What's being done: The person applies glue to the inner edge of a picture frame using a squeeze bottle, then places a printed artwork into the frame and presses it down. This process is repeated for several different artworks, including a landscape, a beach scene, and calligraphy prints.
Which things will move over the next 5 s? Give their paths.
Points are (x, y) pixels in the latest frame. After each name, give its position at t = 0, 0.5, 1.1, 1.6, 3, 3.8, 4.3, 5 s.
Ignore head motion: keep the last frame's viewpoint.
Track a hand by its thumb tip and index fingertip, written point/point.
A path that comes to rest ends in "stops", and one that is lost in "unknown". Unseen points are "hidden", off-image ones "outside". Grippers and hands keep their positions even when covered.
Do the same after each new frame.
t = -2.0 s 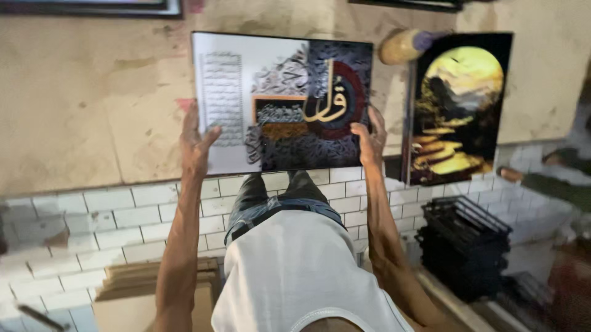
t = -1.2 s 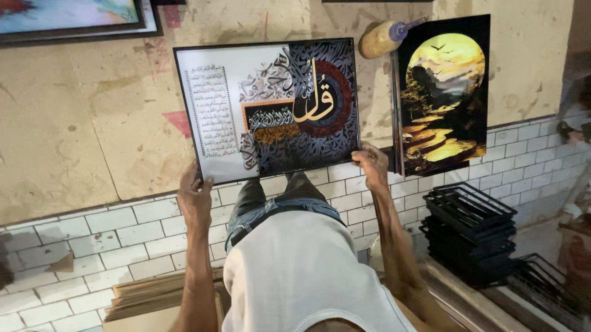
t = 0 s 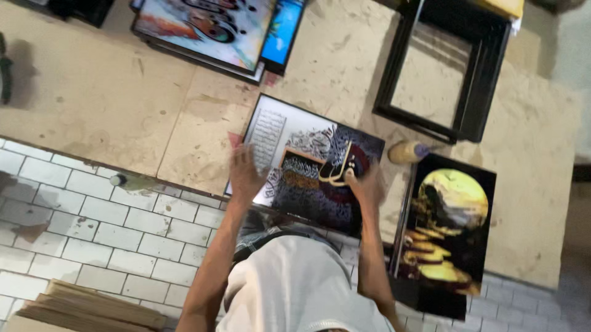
framed calligraphy print: (307, 166) (305, 174) outside outside outside (249, 33) stops
glue squeeze bottle: (406, 152) (406, 152) (406, 152) (406, 152) (406, 152) (406, 152) (429, 200) (430, 238)
empty black picture frame: (432, 69) (432, 69) (432, 69) (432, 69) (432, 69) (432, 69) (489, 90) (360, 165)
left hand: (276, 168)/(256, 144) (249, 163)/(242, 159) outside outside outside (348, 109)/(354, 95) (381, 130)/(384, 122) (301, 205)/(302, 195)
right hand: (344, 173)/(364, 161) (366, 207)/(373, 202) (295, 45)/(298, 40) (306, 55)/(309, 44) (299, 66)/(301, 66) (426, 169)/(407, 144) (441, 209)/(428, 197) (426, 244)/(427, 231)

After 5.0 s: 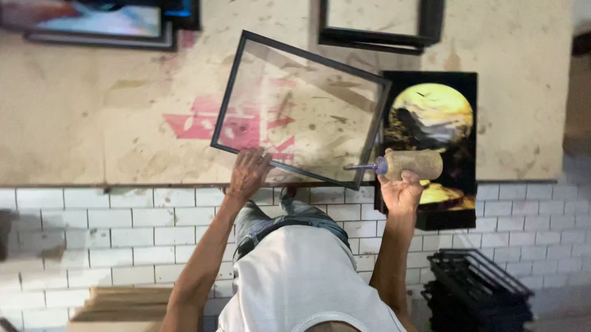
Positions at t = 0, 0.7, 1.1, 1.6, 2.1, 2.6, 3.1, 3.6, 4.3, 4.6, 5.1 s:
glue squeeze bottle: (409, 165) (289, 126) (253, 128) (250, 141) (265, 82) (247, 40) (325, 70) (344, 83) (334, 171) (334, 108) (336, 167)
empty black picture frame: (301, 110) (288, 108) (282, 107) (287, 109) (291, 110) (291, 113) (288, 117) (279, 121) (275, 122) (273, 122) (280, 117)
left hand: (271, 167)/(269, 156) (233, 163)/(203, 152) (231, 164)/(202, 153) (232, 169)/(204, 156) (237, 171)/(208, 151) (239, 172)/(211, 150) (234, 173)/(208, 147) (234, 174)/(203, 146) stops
right hand: (405, 173)/(405, 159) (285, 137)/(288, 129) (247, 139)/(247, 123) (243, 153)/(247, 132) (261, 92)/(265, 83) (234, 52)/(241, 32) (313, 76)/(327, 60) (341, 92)/(350, 68) (337, 170)/(331, 152) (326, 119)/(334, 98) (330, 180)/(336, 160)

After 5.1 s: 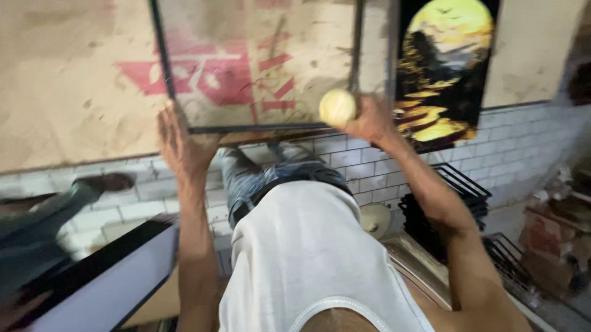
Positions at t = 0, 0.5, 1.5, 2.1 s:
glue squeeze bottle: (338, 108) (158, 96) (392, 31) outside
empty black picture frame: (261, 46) (270, 59) (243, 54) (251, 48)
left hand: (220, 130)/(171, 102) (221, 129)/(176, 112) (209, 133)/(202, 128) (231, 140)/(221, 121)
right hand: (332, 124)/(337, 99) (168, 121)/(165, 88) (402, 17)/(389, 15) (413, 33)/(384, 25)

